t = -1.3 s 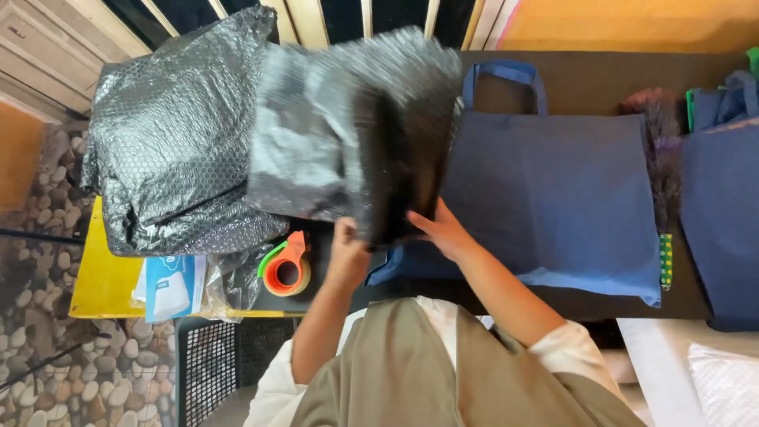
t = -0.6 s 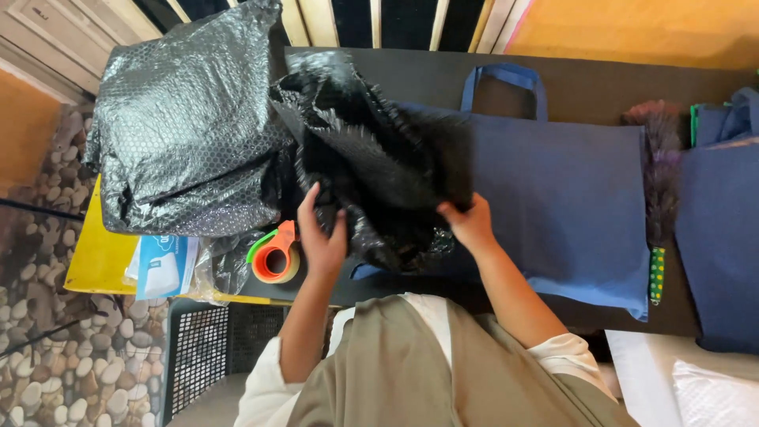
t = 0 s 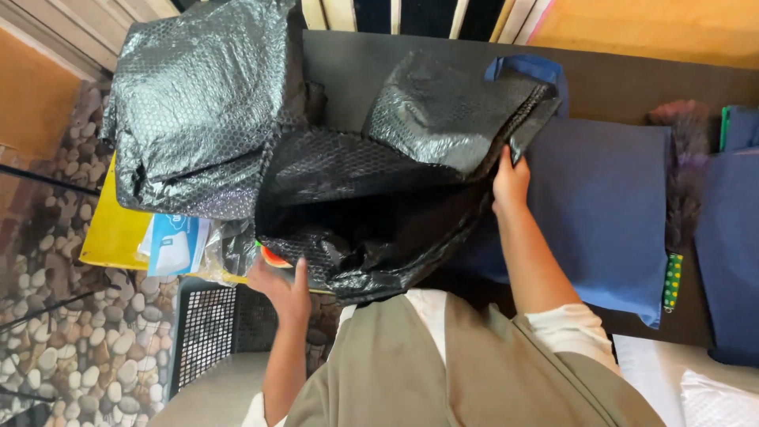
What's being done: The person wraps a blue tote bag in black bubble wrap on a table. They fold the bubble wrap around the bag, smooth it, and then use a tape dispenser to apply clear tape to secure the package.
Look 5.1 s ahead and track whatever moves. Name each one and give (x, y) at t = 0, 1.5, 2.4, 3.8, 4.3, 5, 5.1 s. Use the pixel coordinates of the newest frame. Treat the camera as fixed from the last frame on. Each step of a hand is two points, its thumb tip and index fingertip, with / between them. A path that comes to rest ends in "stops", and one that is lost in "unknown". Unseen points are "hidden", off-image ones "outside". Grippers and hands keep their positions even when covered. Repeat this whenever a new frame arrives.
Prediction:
black bubble wrap sheet: (397, 178) (409, 160) (645, 162) (415, 157) (414, 165) (402, 181) (400, 178)
blue tote bag: (575, 213) (573, 208) (733, 196) stops
left hand: (307, 261)/(265, 256) (422, 249)/(397, 199) (681, 244)/(637, 224) (429, 210)/(422, 203) (214, 153)/(227, 164) (399, 212)/(400, 190) (454, 249)/(464, 217)
right hand: (507, 145)/(507, 146) (638, 276)/(622, 279) outside (460, 189)/(455, 190) (649, 235)/(645, 246) (543, 267)/(565, 240) (552, 266)/(566, 240)

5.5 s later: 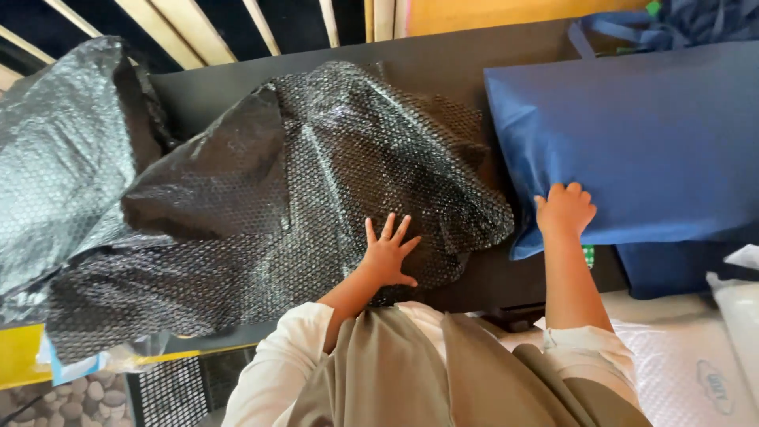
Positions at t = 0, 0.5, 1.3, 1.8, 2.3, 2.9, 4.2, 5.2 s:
black bubble wrap sheet: (302, 202) (327, 201) (326, 211) (307, 214) (235, 210) (182, 159) (182, 159) (469, 175)
blue tote bag: (634, 148) (698, 128) (575, 178) (550, 178) (521, 184) (543, 177) (462, 130) (302, 180)
left hand: (415, 287)/(418, 239) (446, 248)/(453, 242) (322, 231)/(313, 234) (230, 222)/(222, 234) (28, 172)/(80, 141) (248, 182)/(250, 175) (286, 215)/(292, 217) (170, 235)/(171, 232)
right hand: (538, 200)/(558, 197) (681, 162)/(695, 182) (483, 225)/(494, 230) (480, 220)/(489, 221) (487, 219)/(492, 224) (502, 213)/(503, 212) (668, 181)/(660, 199) (495, 215)/(542, 207)

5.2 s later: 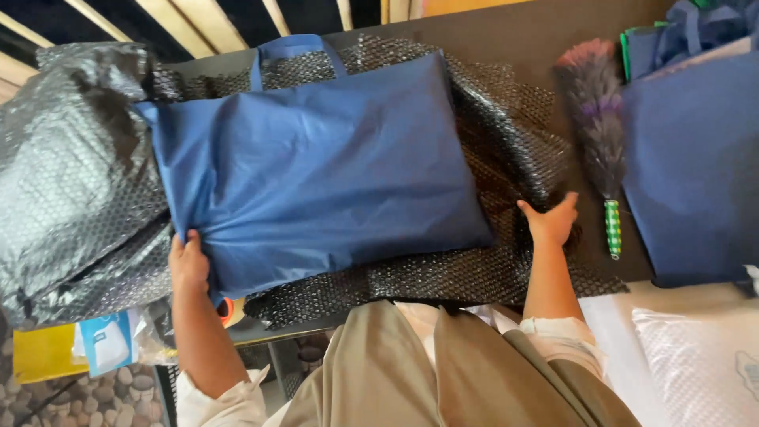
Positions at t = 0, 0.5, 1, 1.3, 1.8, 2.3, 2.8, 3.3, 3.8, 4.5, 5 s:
black bubble wrap sheet: (498, 166) (578, 160) (626, 155) (598, 148) (583, 149) (596, 156) (596, 156) (611, 153) (605, 146) (614, 150) (229, 238)
blue tote bag: (320, 172) (289, 175) (400, 175) (405, 179) (403, 177) (409, 181) (418, 176) (421, 172) (419, 184) (426, 181) (416, 181)
left hand: (191, 230)/(191, 227) (156, 255)/(138, 249) (288, 234)/(277, 231) (265, 231)/(270, 239) (216, 276)/(188, 282) (311, 241)/(301, 234) (280, 243)/(278, 242) (292, 251)/(278, 244) (286, 256)/(274, 247) (293, 237)/(290, 229) (206, 287)/(163, 283)
right hand: (518, 203)/(568, 194) (688, 153)/(712, 151) (736, 140)/outside (545, 218)/(557, 195) (560, 248)/(561, 210) (535, 199)/(549, 194) (581, 214)/(581, 208) (585, 229)/(592, 207) (610, 227)/(619, 204) (551, 196)/(562, 189) (405, 161)/(399, 148)

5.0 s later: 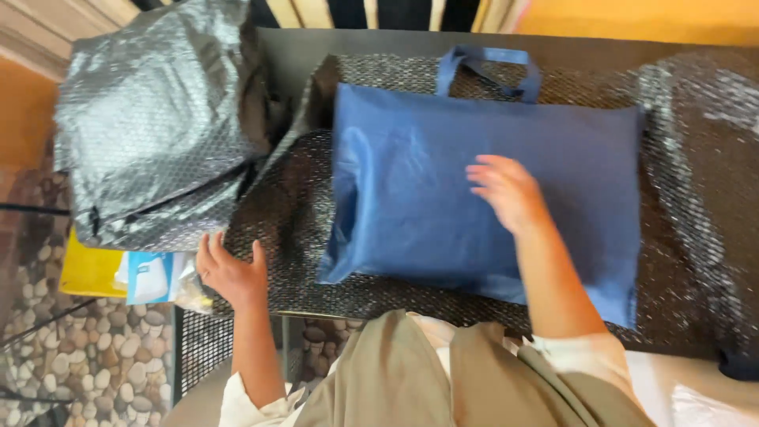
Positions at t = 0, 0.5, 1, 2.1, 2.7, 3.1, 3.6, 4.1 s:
black bubble wrap sheet: (296, 208) (302, 211) (414, 160) (419, 182) (412, 168) (383, 169) (381, 171) (683, 202)
blue tote bag: (486, 196) (486, 196) (486, 196) (567, 206) (555, 196) (536, 181) (529, 168) (537, 174)
left hand: (259, 247)/(225, 234) (243, 266)/(236, 258) (411, 307)/(415, 269) (471, 271)/(479, 242) (467, 284)/(456, 222) (493, 293)/(498, 229) (491, 244)/(501, 214) (510, 271)/(510, 224)
right hand: (487, 174)/(482, 159) (293, 83)/(302, 73) (436, 82)/(427, 52) (487, 219)/(503, 180) (640, 230)/(642, 223) (643, 220)/(628, 227) (633, 238)/(615, 240) (690, 252)/(716, 252)

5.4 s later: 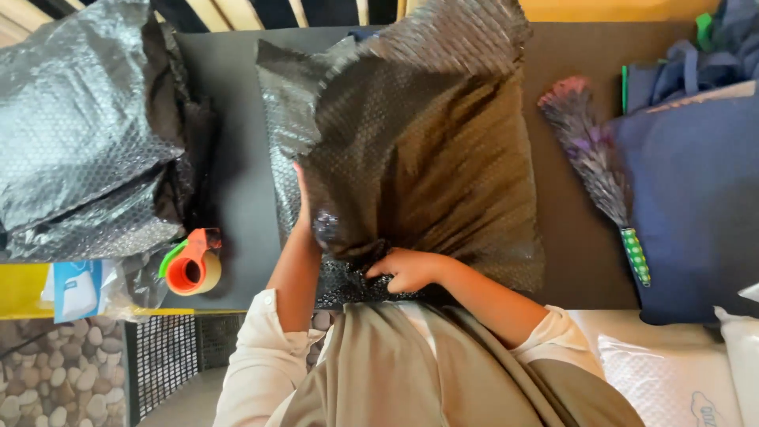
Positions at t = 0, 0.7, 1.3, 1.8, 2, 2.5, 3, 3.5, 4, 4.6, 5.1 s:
black bubble wrap sheet: (409, 160) (378, 159) (382, 161) (379, 166) (385, 165) (398, 155) (406, 138) (399, 130) (397, 136) (378, 161) (381, 167)
left hand: (290, 162)/(336, 164) (295, 200)/(277, 205) (294, 202)/(279, 200) (289, 200)/(266, 184) (282, 192)/(278, 177) (279, 185)/(261, 170) (276, 189)/(259, 177) (273, 187)/(271, 169) (301, 197)/(295, 188) (304, 181)/(304, 184) (296, 172)/(292, 175)
right hand: (392, 286)/(365, 281) (387, 289)/(362, 291) (369, 301)/(369, 299) (498, 198)/(532, 177) (494, 204)/(525, 179) (539, 84)/(549, 70) (514, 28)/(511, 32) (491, 49)/(504, 34) (333, 238)/(328, 191) (308, 214)/(303, 195) (297, 228)/(294, 210)

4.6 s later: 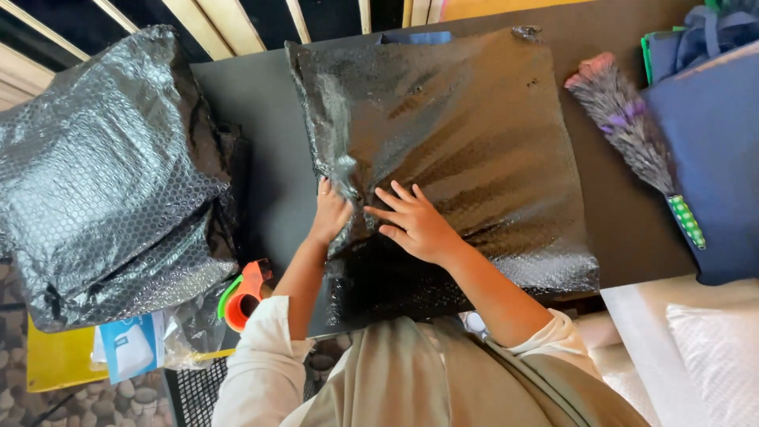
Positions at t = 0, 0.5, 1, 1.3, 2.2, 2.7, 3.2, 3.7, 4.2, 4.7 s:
black bubble wrap sheet: (445, 166) (444, 171) (443, 173) (441, 172) (452, 176) (447, 174) (443, 176) (437, 186) (411, 214) (411, 214)
blue tote bag: (417, 38) (417, 38) (417, 38) (417, 38) hidden hidden (429, 45) (419, 58) stops
orange tape dispenser with tape roll: (245, 300) (245, 300) (245, 300) (245, 300) (245, 300) (245, 300) (245, 300) (248, 290) (274, 296) (318, 332)
left hand: (349, 197)/(347, 200) (340, 189)/(335, 192) (324, 189)/(299, 175) (323, 200)/(320, 179) (327, 204)/(325, 186) (357, 234)/(318, 197) (351, 231)/(313, 217) (283, 286)/(240, 268) (290, 326)/(245, 290) (335, 380)/(280, 311)
right hand: (378, 231)/(366, 212) (360, 245)/(350, 228) (364, 272)/(345, 230) (368, 275)/(349, 235) (531, 232)/(551, 204) (549, 230)/(572, 202) (534, 214)/(570, 177) (423, 243)/(420, 206) (358, 286)/(350, 252) (321, 329)/(313, 309)

